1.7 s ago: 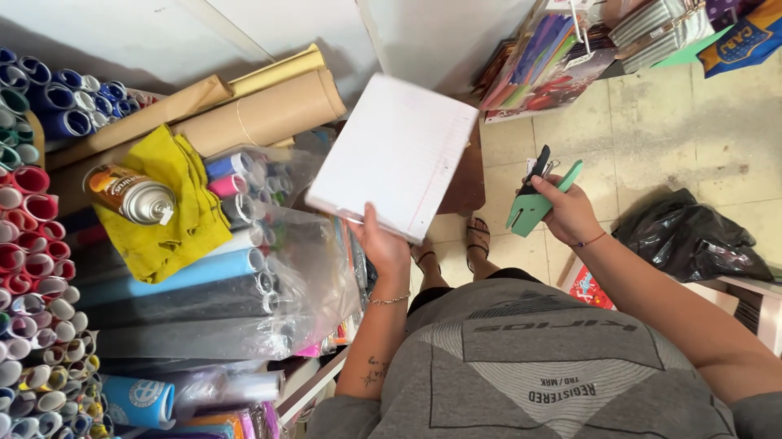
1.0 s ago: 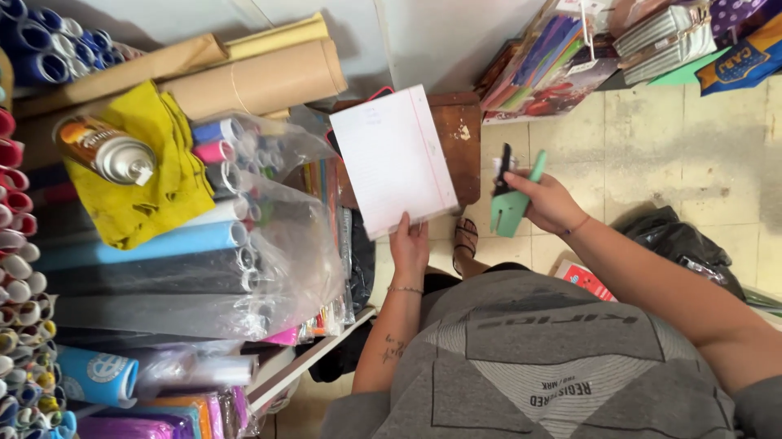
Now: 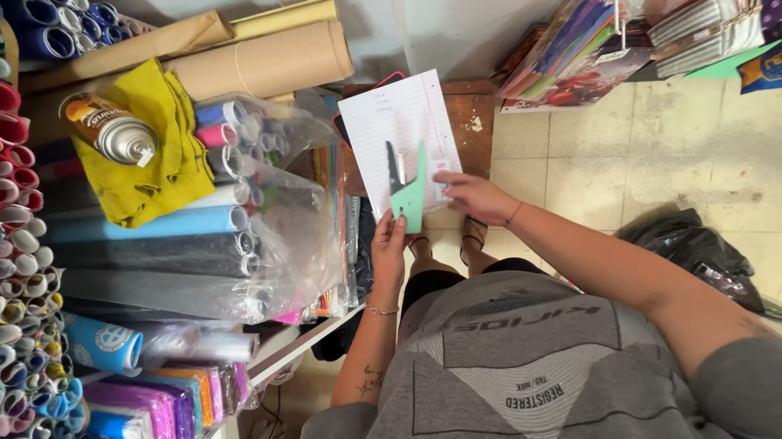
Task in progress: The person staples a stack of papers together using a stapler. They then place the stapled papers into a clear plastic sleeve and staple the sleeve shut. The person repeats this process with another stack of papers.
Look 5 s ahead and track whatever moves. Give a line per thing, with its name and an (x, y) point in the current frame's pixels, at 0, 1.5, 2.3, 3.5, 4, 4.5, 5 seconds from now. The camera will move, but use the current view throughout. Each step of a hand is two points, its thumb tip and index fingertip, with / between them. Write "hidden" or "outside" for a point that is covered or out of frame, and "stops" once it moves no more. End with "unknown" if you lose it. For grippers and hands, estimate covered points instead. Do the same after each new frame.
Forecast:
green plier stapler: (408, 193) (445, 145) (445, 145) (445, 145) (440, 146) (463, 265) (449, 244)
small SERENE label card: (441, 190) (439, 201) (456, 218) (429, 219) stops
left hand: (401, 219)/(394, 206) (429, 220)/(431, 207) (418, 214)/(419, 212) (424, 210)/(421, 213) stops
right hand: (445, 189)/(438, 173) (442, 189)/(449, 168) (467, 215)/(472, 211) (435, 221)/(448, 216) (437, 169)/(451, 132) (456, 286)/(459, 265) (434, 262)/(442, 252)

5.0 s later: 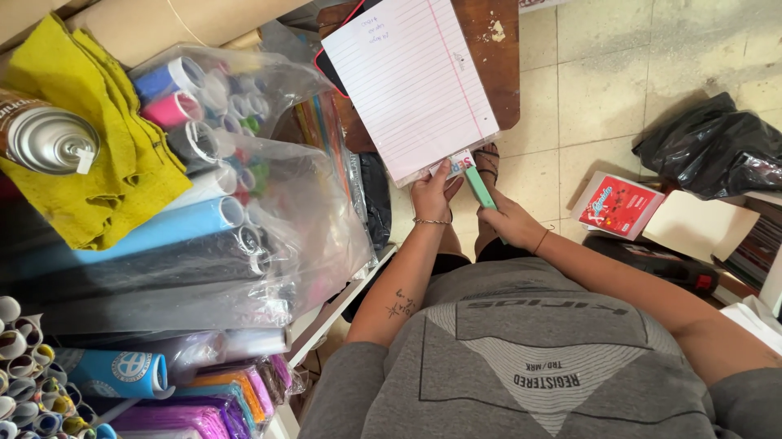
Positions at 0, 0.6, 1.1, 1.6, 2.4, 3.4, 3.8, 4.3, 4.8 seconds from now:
left hand: (451, 158)/(446, 161) (453, 159)/(445, 158) (453, 159)/(445, 158) (452, 160)/(444, 162) (444, 161)/(436, 168) (445, 161)/(442, 168) (448, 161)/(444, 166) (439, 167)/(430, 168) (446, 166)/(428, 168)
right hand: (471, 214)/(475, 199) (466, 207)/(477, 197) (463, 206)/(478, 199) (463, 200)/(478, 196) (460, 207)/(468, 201) (460, 205)/(468, 202) (462, 200)/(477, 198) (465, 216)/(473, 207) (458, 211)/(464, 205)

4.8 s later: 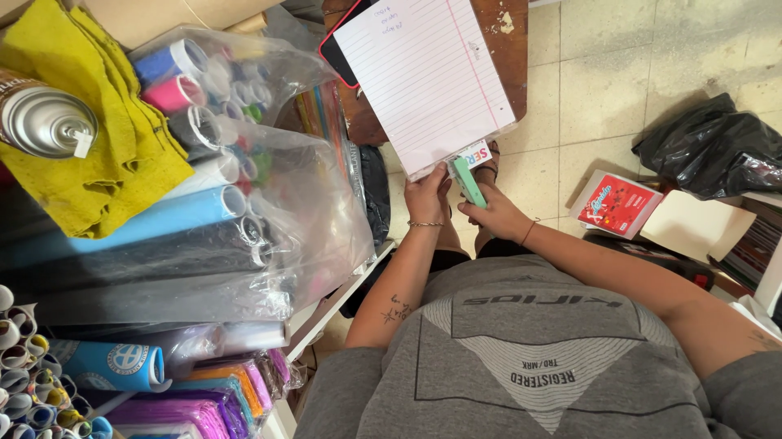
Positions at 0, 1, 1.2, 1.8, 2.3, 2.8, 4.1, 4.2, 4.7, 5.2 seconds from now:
lined paper pack in clear sleeve: (424, 77) (424, 75) (423, 75) (423, 69) (422, 63) (422, 63) (422, 63) (422, 63) (422, 63) (429, 56)
green plier stapler: (469, 182) (467, 181) (467, 181) (513, 161) (478, 66) (470, 71) (453, 73) stops
metal plier hole punch: hidden hidden hidden hidden (384, 156) (360, 100) (489, 142) (477, 171) (476, 202) (477, 173)
left hand: (447, 160)/(428, 162) (447, 158)/(430, 161) (447, 159)/(429, 160) (402, 155)/(403, 157) (385, 142)/(385, 138) (362, 102)/(352, 100) (447, 189)/(444, 183) (454, 188)/(456, 176) (481, 196)/(473, 189) (459, 154)/(450, 154)
right hand: (458, 206)/(465, 200) (459, 202)/(469, 202) (460, 200)/(472, 204) (509, 181)/(514, 169) (468, 96)/(492, 77) (468, 101)/(490, 74) (479, 162)/(474, 163) (479, 180)/(471, 170) (480, 225)/(474, 227) (466, 196)/(472, 195)

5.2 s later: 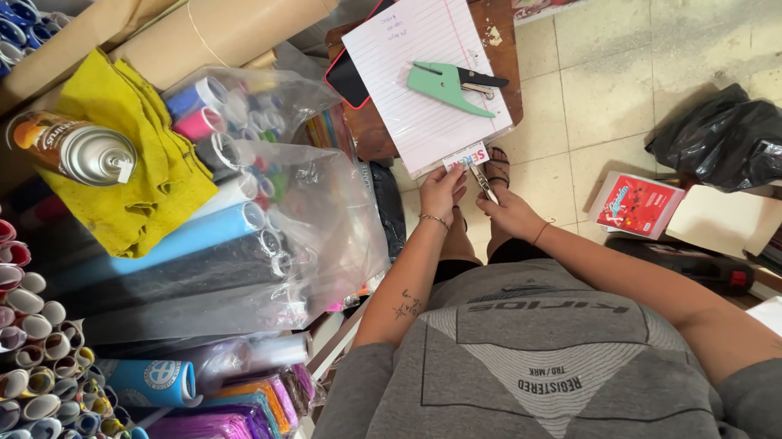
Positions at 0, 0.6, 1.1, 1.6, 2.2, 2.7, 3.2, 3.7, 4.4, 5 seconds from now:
lined paper pack in clear sleeve: (426, 76) (428, 75) (428, 74) (428, 75) (419, 84) (408, 105) (271, 176) (367, 149) outside outside
green plier stapler: (452, 87) (452, 87) (452, 87) (452, 87) (434, 85) (472, 68) (423, 98) (440, 101) stops
small SERENE label card: (467, 159) (468, 157) (468, 156) (469, 158) (466, 164) (438, 211) (371, 268) (401, 283) outside outside
metal plier hole punch: (483, 180) (482, 180) (480, 178) (497, 200) (439, 95) (499, 77) (427, 91) (444, 92) stops
left hand: (464, 164)/(456, 165) (466, 166)/(459, 166) (467, 166)/(458, 165) (451, 156)/(449, 164) (420, 142)/(409, 152) (399, 196)/(384, 177) (303, 276)/(279, 260) (337, 240)/(322, 213) outside outside
right hand: (474, 203)/(480, 202) (476, 195)/(484, 202) (472, 195)/(484, 203) (487, 221)/(496, 214) (454, 121)/(456, 80) (472, 113)/(494, 72) (437, 110)/(448, 73) (477, 92)/(471, 67) outside outside

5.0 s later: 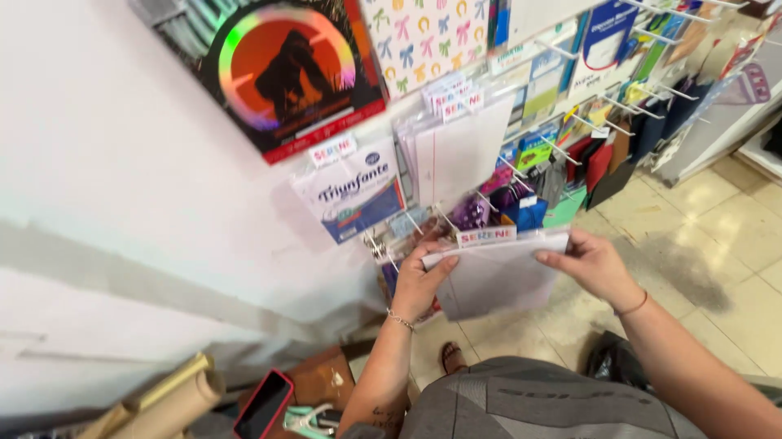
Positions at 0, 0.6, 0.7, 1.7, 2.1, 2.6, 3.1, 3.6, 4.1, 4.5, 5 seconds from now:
lined paper pack in clear sleeve: (499, 274) (478, 166) (480, 165) (465, 136) (465, 142) (461, 138) (465, 142) (465, 142) (471, 149) (474, 151) (486, 162)
small SERENE label card: (486, 235) (478, 125) (478, 129) (472, 117) (473, 122) (472, 119) (474, 123) (475, 122) (478, 127) (481, 132) (495, 142)
sleeved paper pack with SERENE label: (462, 152) (462, 152) (462, 152) (462, 152) (462, 152) (462, 152) (462, 152) (462, 151) (468, 164) (471, 166) (483, 178)
left hand: (457, 260)/(450, 250) (456, 158)/(447, 152) (455, 159)/(446, 154) (445, 153)/(432, 150) (449, 163)/(424, 150) (445, 154)/(411, 135) (437, 153)/(413, 138) (442, 159)/(408, 149) (458, 173)/(436, 173) (453, 172)/(445, 164) (463, 179)/(456, 171)
right hand: (534, 258)/(540, 243) (486, 125)/(487, 99) (487, 123)/(483, 95) (481, 116)/(482, 87) (488, 129)/(489, 101) (486, 128)/(483, 88) (491, 135)/(494, 111) (495, 129)/(479, 116) (493, 124)/(483, 124) (498, 134)/(489, 128) (512, 147)/(508, 142)

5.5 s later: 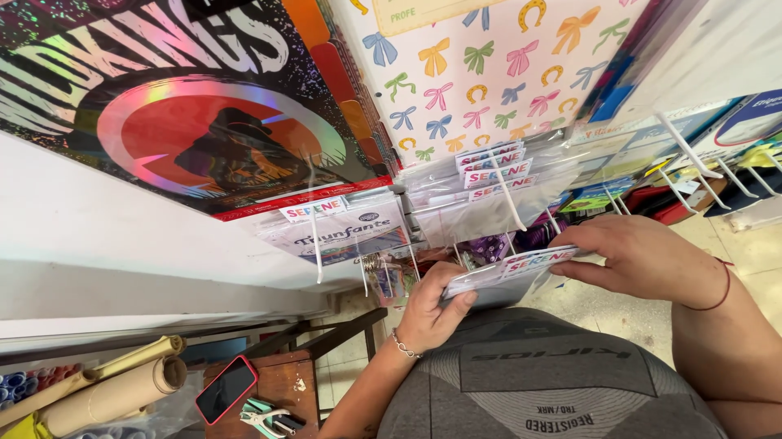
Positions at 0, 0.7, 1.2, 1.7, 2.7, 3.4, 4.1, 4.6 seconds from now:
lined paper pack in clear sleeve: (511, 280) (513, 278) (520, 262) (507, 265) (520, 302) (530, 330) (536, 336) (540, 334)
small SERENE label card: (538, 261) (508, 264) (528, 247) (520, 250) (532, 293) (546, 323) (550, 329) (553, 327)
sleeved paper pack with SERENE label: (507, 267) (507, 257) (516, 246) (505, 256) (516, 289) (525, 316) (530, 320) (534, 320)
sleeved paper pack with SERENE label: (489, 210) (489, 210) (489, 210) (487, 214) (492, 205) (487, 196) (511, 236) (527, 261)
left hand: (470, 295)/(468, 281) (440, 293)/(434, 279) (461, 279)/(458, 263) (453, 286)/(451, 270) (455, 314)/(456, 300) (462, 345)/(468, 324) (468, 347)/(473, 328) (471, 349)/(476, 327)
right hand: (559, 272)/(552, 254) (584, 305)/(544, 242) (601, 249)/(612, 192) (519, 195)/(517, 183) (570, 228)/(551, 228) (520, 164)/(522, 154) (550, 213)/(542, 206) (571, 240)/(559, 232)

